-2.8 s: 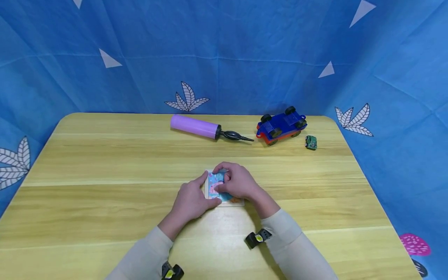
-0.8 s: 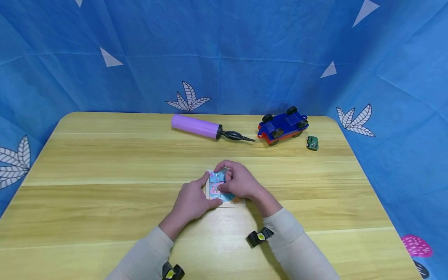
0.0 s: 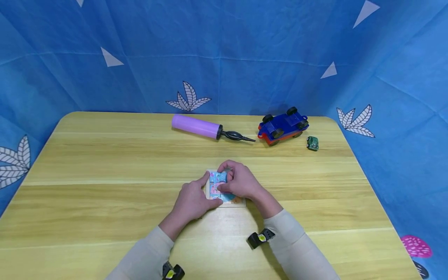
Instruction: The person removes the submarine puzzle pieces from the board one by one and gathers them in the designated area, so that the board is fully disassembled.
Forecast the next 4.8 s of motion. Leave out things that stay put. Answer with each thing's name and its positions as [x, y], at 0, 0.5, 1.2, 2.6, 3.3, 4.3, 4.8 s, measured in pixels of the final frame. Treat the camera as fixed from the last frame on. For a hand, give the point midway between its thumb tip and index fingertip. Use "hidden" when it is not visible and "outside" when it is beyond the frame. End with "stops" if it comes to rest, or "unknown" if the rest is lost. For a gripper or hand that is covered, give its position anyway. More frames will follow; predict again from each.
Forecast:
blue and pink corner puzzle piece: [215, 177] [215, 177] [216, 177] [245, 176] [255, 174] stops
right hand: [220, 180] [220, 180] [221, 178] [250, 176] [259, 174] [258, 173] [251, 176]

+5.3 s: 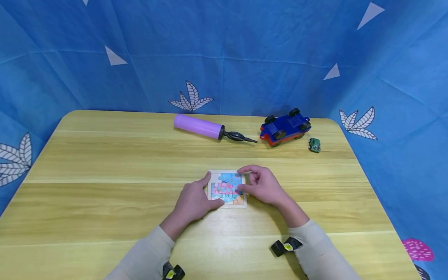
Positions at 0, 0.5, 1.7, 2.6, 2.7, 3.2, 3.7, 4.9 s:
light blue edge puzzle piece: [227, 177] [227, 177] [226, 178] [226, 177] [227, 178] [226, 180] [224, 180] [237, 184]
right hand: [239, 180] [225, 180] [222, 183] [229, 179] [230, 179] [230, 180] [229, 181] [241, 185]

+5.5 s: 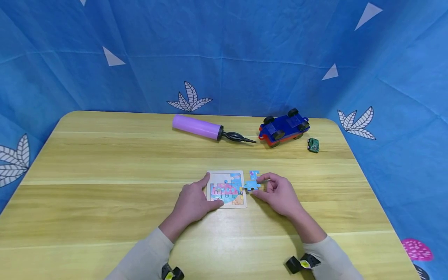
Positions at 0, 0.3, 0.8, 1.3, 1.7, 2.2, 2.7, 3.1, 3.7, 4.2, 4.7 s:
light blue edge puzzle piece: [251, 185] [259, 183] [269, 177] stops
right hand: [256, 187] [262, 185] [273, 177] [274, 174] [273, 175] [274, 175] [271, 175] [260, 179] [246, 181] [236, 185] [234, 185]

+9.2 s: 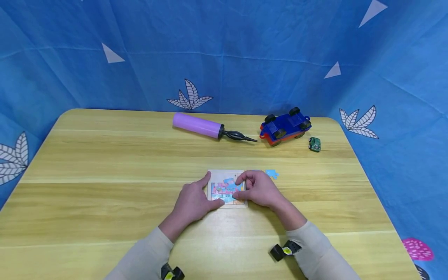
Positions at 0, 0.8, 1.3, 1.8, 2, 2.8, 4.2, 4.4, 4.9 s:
light blue corner puzzle piece: [230, 184] [230, 184] [239, 188] [253, 191] [260, 190] [284, 183] [286, 175] stops
right hand: [236, 189] [235, 185] [243, 189] [258, 191] [265, 190] [288, 182] [288, 174] [289, 174] [283, 175]

